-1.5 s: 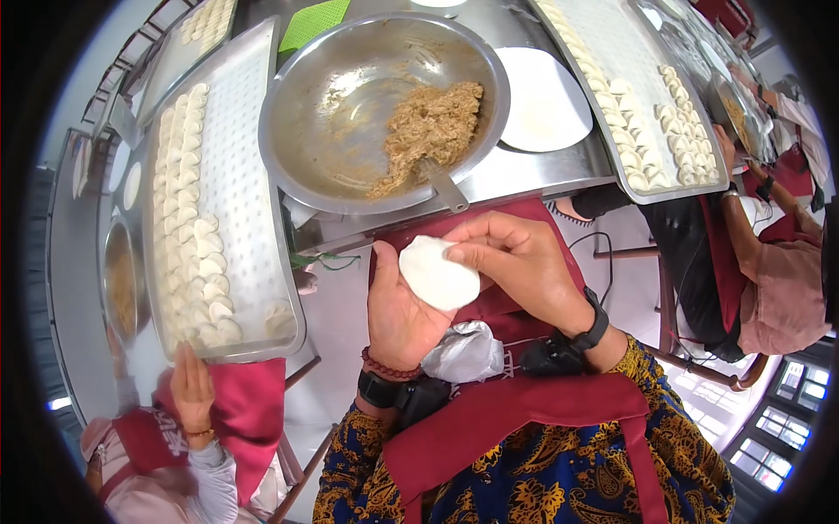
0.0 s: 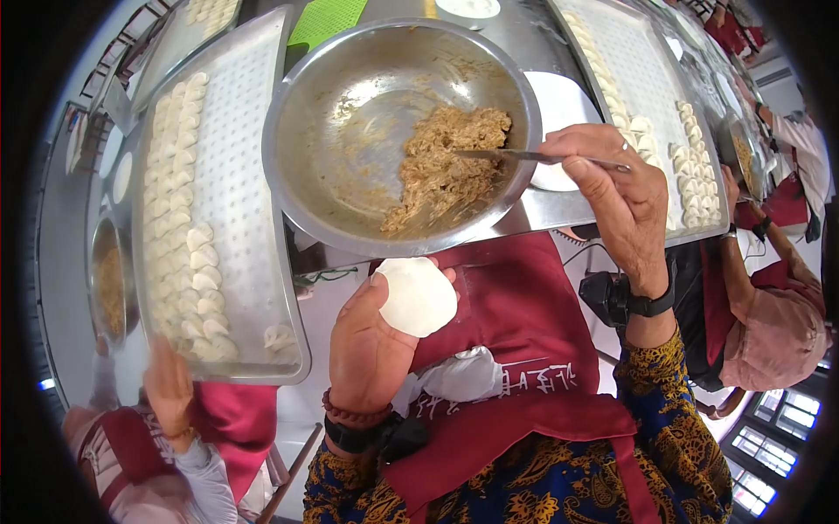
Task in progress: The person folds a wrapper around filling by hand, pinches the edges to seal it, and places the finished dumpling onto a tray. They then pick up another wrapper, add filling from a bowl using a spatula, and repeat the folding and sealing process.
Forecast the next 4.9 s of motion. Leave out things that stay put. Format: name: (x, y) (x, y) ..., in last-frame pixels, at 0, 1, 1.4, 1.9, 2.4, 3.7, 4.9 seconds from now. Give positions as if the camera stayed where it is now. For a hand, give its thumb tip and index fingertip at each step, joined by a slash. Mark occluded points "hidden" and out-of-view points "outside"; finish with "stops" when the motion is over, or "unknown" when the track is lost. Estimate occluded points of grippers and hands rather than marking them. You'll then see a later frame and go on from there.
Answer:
white dumpling wrapper: (416, 296) (413, 306) (400, 301) (383, 298) (390, 322) hidden (494, 324)
flat metal spatula: (531, 156) (497, 192) (493, 183) (430, 304) (424, 322) (489, 208) (494, 209)
left hand: (378, 278)/(413, 259) (363, 282)/(409, 267) (332, 278)/(397, 255) (297, 282)/(382, 245) (314, 301)/(380, 277) unknown
right hand: (563, 163)/(548, 153) (533, 174)/(511, 179) (556, 171)/(525, 157) (490, 361)/(481, 348) (497, 384)/(492, 367) (506, 227)/(508, 212) (518, 320)/(519, 313)

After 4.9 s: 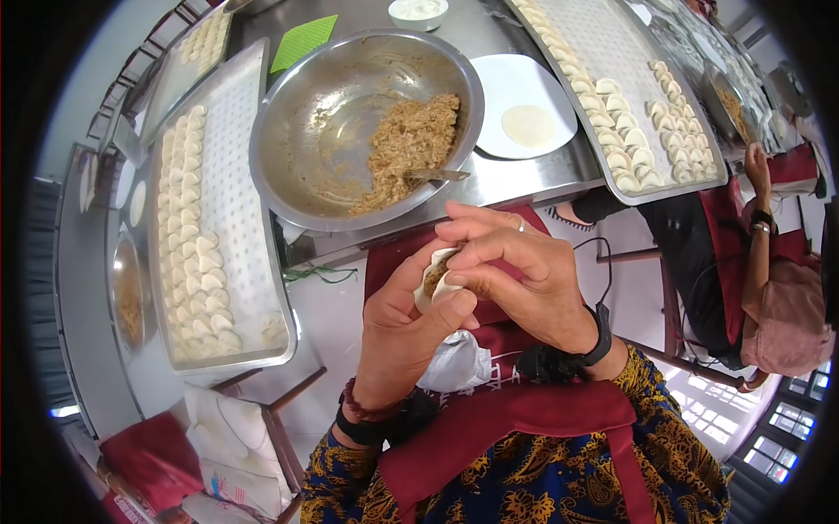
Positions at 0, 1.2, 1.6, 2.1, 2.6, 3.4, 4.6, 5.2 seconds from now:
white dumpling wrapper: (439, 278) (442, 271) (444, 274) (454, 278) (461, 275) (469, 297) (436, 286) (462, 282)
left hand: (467, 295)/(456, 237) (432, 280)/(444, 236) (442, 281)/(447, 236) (460, 285)/(448, 229) (453, 283)/(455, 236) (460, 290)/(470, 250) (393, 250)/(470, 251) (440, 268)/(468, 258)
right hand: (464, 272)/(461, 263) (477, 258)/(453, 251) (475, 266)/(464, 253) (476, 277)/(454, 252) (478, 273)/(469, 259) (483, 296)/(475, 285) (463, 285)/(456, 277) (464, 283)/(458, 268)

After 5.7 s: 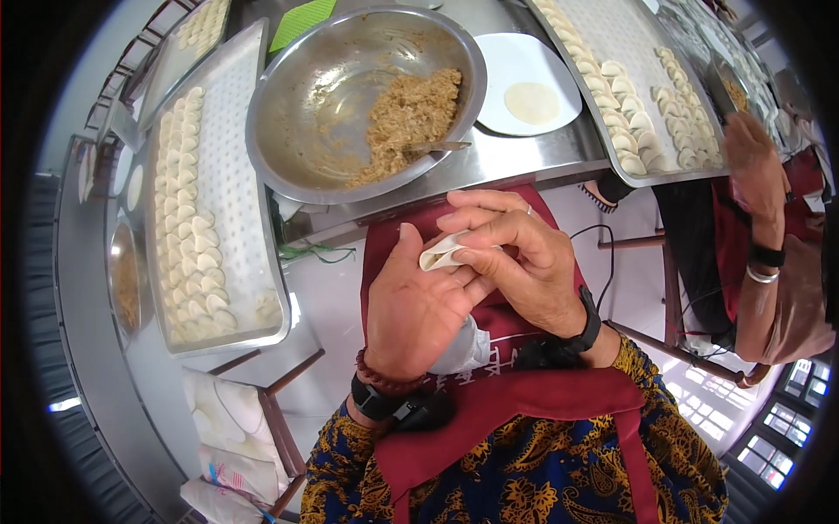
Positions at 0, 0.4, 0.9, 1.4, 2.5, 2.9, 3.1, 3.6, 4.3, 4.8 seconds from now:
white dumpling wrapper: (444, 253) (449, 258) (453, 263) (458, 249) (459, 252) (451, 255) (447, 256) (448, 263) (448, 272) (450, 263)
left hand: (406, 223)/(471, 216) (420, 227)/(472, 214) (424, 239)/(468, 224) (408, 226)/(469, 222) (390, 220)/(468, 220) (390, 218)/(466, 214) (389, 220)/(466, 216) (387, 223)/(461, 214) (375, 221)/(464, 214) (366, 228)/(465, 215)
right hand: (467, 254)/(464, 242) (461, 264)/(460, 252) (457, 270)/(452, 240) (460, 249)/(452, 233) (460, 262)/(445, 252) (452, 261)/(440, 251) (453, 259)/(441, 249) (448, 268)/(437, 253) (460, 254)/(448, 243) (461, 258)/(454, 253)

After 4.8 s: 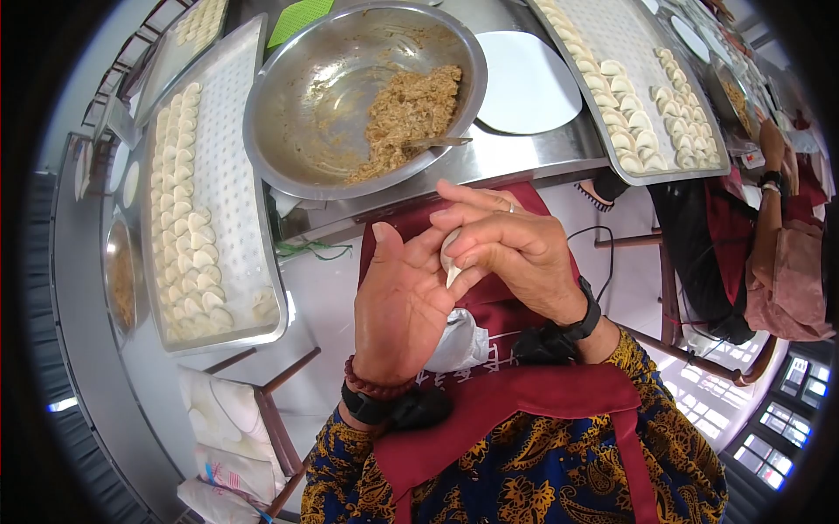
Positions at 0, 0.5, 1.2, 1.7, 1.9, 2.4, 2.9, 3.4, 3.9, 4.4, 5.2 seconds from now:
white dumpling wrapper: (451, 259) (461, 266) (461, 254) (460, 258) (460, 259) (454, 269) (451, 301) (460, 288) (474, 259) (485, 244) (487, 236)
left hand: (366, 224)/(466, 211) (377, 219)/(472, 207) (381, 223)/(455, 201) (389, 224)/(459, 207) (392, 226)/(466, 208) (401, 225)/(466, 216) (409, 230)/(472, 233) (412, 229)/(473, 231) (390, 218)/(478, 218) (387, 217)/(461, 206) (389, 215)/(459, 193)
right hand: (462, 254)/(454, 250) (462, 271)/(452, 242) (465, 260)/(456, 238) (465, 263)/(460, 240) (463, 275)/(455, 253) (458, 281)/(453, 272) (458, 308)/(458, 289) (457, 310)/(451, 296) (467, 275)/(455, 252) (477, 258)/(474, 227) (481, 238)/(471, 219)

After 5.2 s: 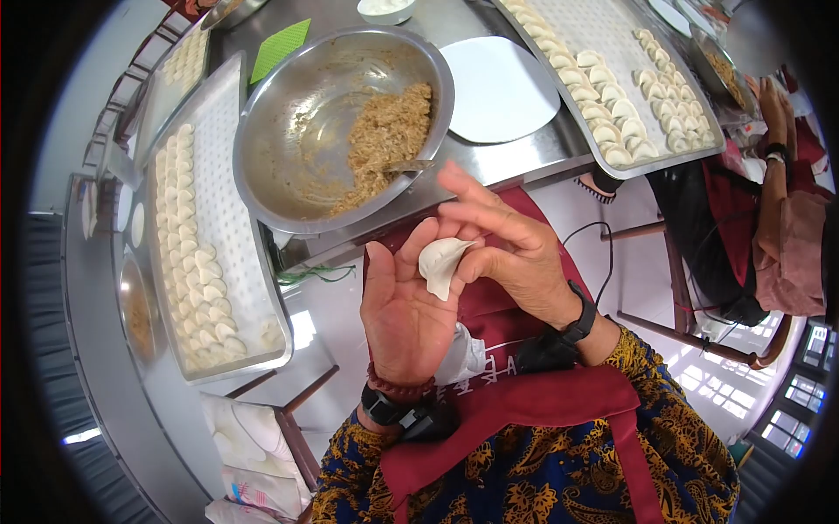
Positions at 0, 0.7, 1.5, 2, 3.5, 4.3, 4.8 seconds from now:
white dumpling wrapper: (442, 263) (447, 280) (576, 112) (589, 41) (580, 44) stops
left hand: (369, 244)/(431, 216) (418, 256)/(447, 228) (383, 216)/(434, 217) (398, 207)/(428, 203) (373, 216)/(395, 180) (359, 227)/(388, 202) (338, 252)/(356, 231)
right hand: (457, 257)/(443, 241) (455, 280)/(446, 264) (583, 97)/(574, 96) (585, 29)/(582, 31) (535, 131)/(529, 100) (500, 142)/(513, 108) (498, 136)/(501, 107)

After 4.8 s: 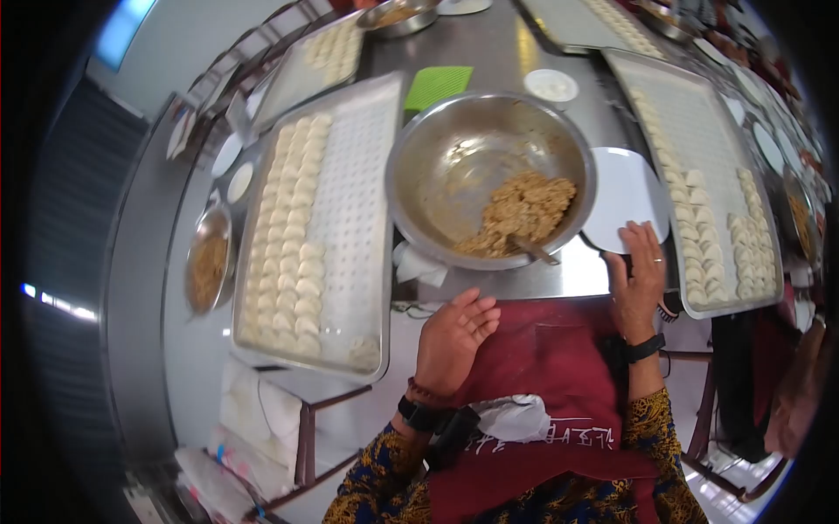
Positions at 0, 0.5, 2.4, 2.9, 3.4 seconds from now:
left hand: (456, 307)/(475, 293) (434, 302)/(450, 288) (431, 294)/(447, 306) unknown

